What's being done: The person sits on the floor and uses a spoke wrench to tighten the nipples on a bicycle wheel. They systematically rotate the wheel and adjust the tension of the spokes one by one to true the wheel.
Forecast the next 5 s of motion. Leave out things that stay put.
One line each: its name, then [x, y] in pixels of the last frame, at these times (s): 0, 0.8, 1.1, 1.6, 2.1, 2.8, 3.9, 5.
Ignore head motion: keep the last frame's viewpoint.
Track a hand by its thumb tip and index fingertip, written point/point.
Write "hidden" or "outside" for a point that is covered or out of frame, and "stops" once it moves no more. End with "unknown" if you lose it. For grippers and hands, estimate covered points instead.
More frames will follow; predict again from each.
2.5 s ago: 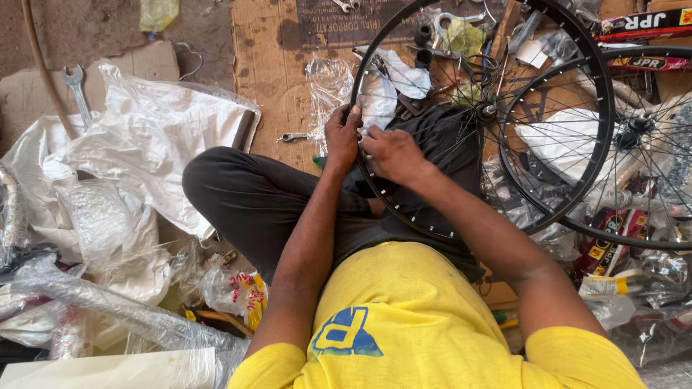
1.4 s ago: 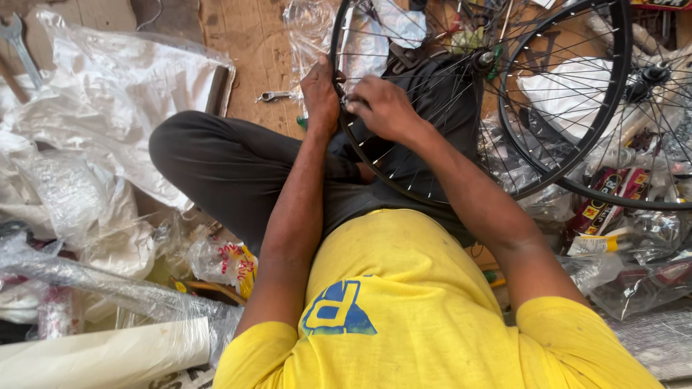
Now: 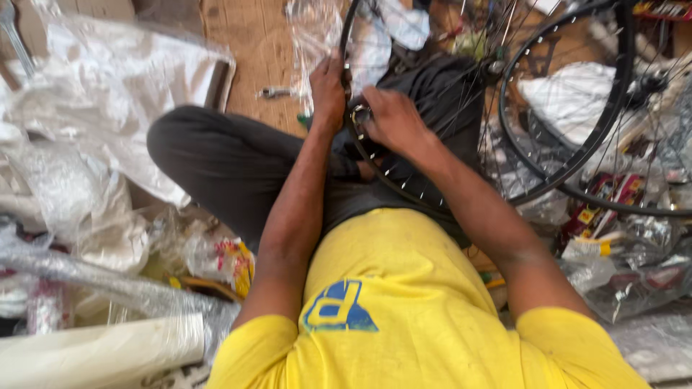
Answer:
round metal spoke wrench: [360, 115] [358, 115] [365, 117] [366, 115] [370, 112] [376, 114] [362, 107] [364, 112]
left hand: [335, 54]/[345, 70] [340, 57]/[352, 65] [348, 59]/[353, 60] [348, 58]/[353, 58] [353, 59]/[355, 57] [355, 61]/[351, 44] [349, 52]/[354, 48] [344, 57]/[348, 52]
right hand: [364, 121]/[368, 104] [368, 122]/[369, 110] [368, 128]/[367, 103] [367, 126]/[370, 115] [378, 117]/[376, 111] [376, 123]/[378, 109] [364, 121]/[365, 110] [362, 126]/[365, 105]

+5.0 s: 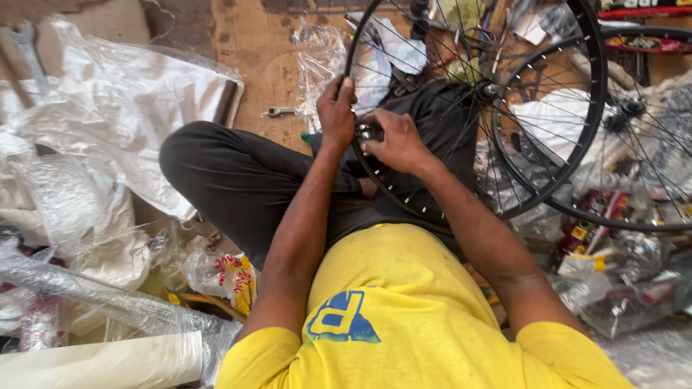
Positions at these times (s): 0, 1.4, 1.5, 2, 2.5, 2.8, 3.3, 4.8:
round metal spoke wrench: [367, 132] [359, 113] [358, 118] [357, 120] [360, 125] [357, 124] [367, 128] [366, 125]
right hand: [365, 144]/[368, 125] [368, 115]/[364, 105] [359, 113]/[358, 104] [360, 132]/[364, 113] [361, 139]/[363, 128] [363, 130]/[366, 121] [370, 138]/[373, 125] [368, 140]/[365, 124]

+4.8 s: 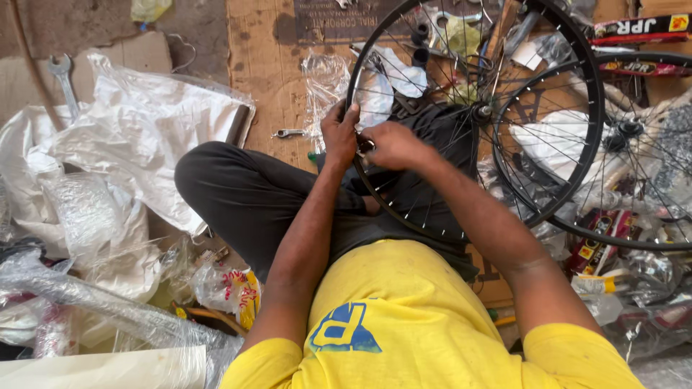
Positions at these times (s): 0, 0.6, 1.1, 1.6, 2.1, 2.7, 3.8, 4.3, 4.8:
black spoked bicycle wheel: [478, 111] [476, 107] [478, 109] [477, 110] [480, 113] [479, 113] [494, 118] [488, 127] [475, 134]
round metal spoke wrench: [365, 146] [368, 158] [366, 140] [365, 152] [367, 153] [363, 159] [375, 164] hidden hidden
left hand: [354, 106]/[357, 104] [354, 102]/[354, 96] [358, 104]/[356, 98] [354, 104]/[354, 101] [359, 106]/[357, 101] [357, 111]/[353, 104] [206, 217]/[199, 215] [276, 278]/[281, 286] [280, 266]/[283, 275]
right hand: [368, 160]/[365, 144] [370, 161]/[371, 151] [370, 144]/[369, 135] [368, 161]/[367, 143] [372, 157]/[369, 148] [370, 161]/[371, 153] [380, 167]/[375, 155] [379, 169]/[374, 164] [377, 178]/[373, 172]

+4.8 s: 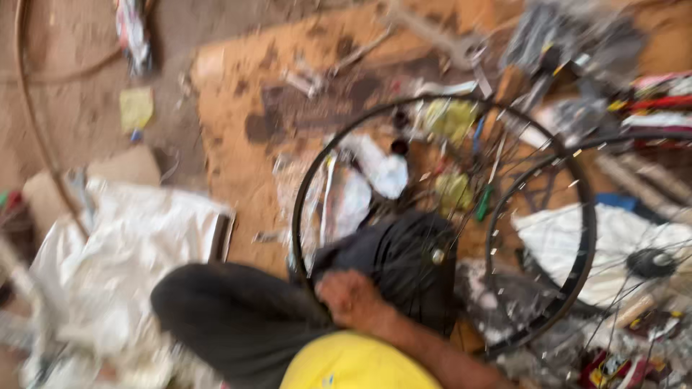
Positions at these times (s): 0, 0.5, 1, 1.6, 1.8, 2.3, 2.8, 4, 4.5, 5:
black spoked bicycle wheel: [443, 238] [453, 236] [442, 233] [424, 215] [427, 218] [450, 217] [455, 218] [419, 240] [440, 226] [411, 235]
round metal spoke wrench: hidden hidden [323, 270] [331, 260] [336, 265] [342, 275] [340, 273] [326, 297] [335, 281] [346, 272]
left hand: [258, 368]/[263, 375] [242, 323]/[245, 332] [291, 238]/[292, 233] [314, 252]/[323, 246] [317, 260]/[326, 254] [205, 381]/[209, 385] [246, 346]/[248, 352] [259, 357]/[260, 363] [243, 353]/[244, 359] [269, 247]/[282, 243]
right hand: [329, 299]/[323, 293] [332, 300]/[333, 298] [328, 273]/[323, 266] [338, 266]/[331, 262] [341, 270]/[335, 266] [349, 272]/[342, 271] [344, 290]/[341, 277] [335, 296]/[326, 292] [341, 284]/[335, 279] [347, 272]/[346, 270]

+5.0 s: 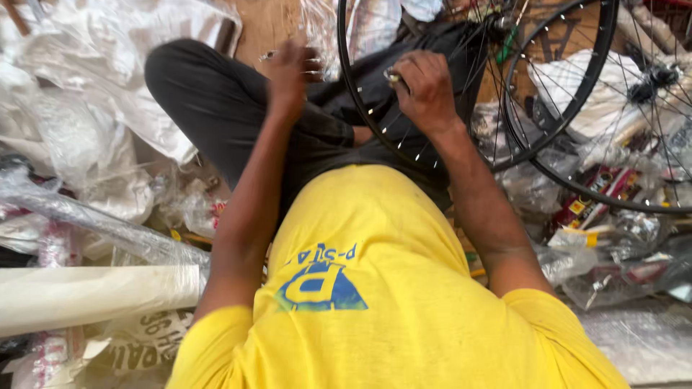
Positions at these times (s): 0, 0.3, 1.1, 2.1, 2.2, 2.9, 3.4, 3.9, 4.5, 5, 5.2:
black spoked bicycle wheel: [487, 26] [494, 29] [502, 18] [518, 33] [516, 22] [514, 4] [507, 14] [515, 16] stops
round metal spoke wrench: [393, 77] [395, 76] [372, 83] [362, 77] [359, 70] [363, 63] [362, 79] [372, 55] [362, 66] stops
left hand: [296, 46]/[308, 49] [342, 44]/[355, 47] [344, 30]/[356, 38] [362, 7]/[360, 3] outside/[359, 1] outside outside [363, 5]/outside [359, 2]/outside stops
right hand: [391, 79]/[396, 72] [401, 74]/[398, 72] [375, 92]/[376, 84] [366, 84]/[361, 57] [364, 82]/[359, 62] [360, 74]/[359, 39] [366, 94]/[365, 79] [379, 68]/[376, 55] [365, 79]/[362, 55] [364, 88]/[363, 70] [366, 81]/[364, 62]

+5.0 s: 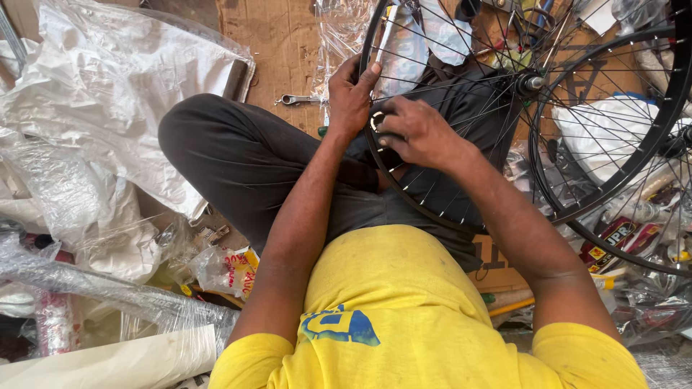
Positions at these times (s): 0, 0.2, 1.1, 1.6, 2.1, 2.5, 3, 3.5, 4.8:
round metal spoke wrench: [378, 122] [378, 122] [384, 125] [397, 110] [388, 128] stops
left hand: [377, 66]/[374, 56] [375, 66]/[373, 56] [380, 52]/[376, 52] [377, 53]/[376, 53] [378, 57]/[375, 53] stops
right hand: [384, 142]/[383, 126] [384, 134]/[382, 117] [386, 137]/[382, 114] [407, 116]/[400, 105] [392, 143]/[389, 130] [390, 144]/[390, 122] [393, 133]/[392, 126] [390, 141]/[389, 126] [386, 148]/[386, 135]

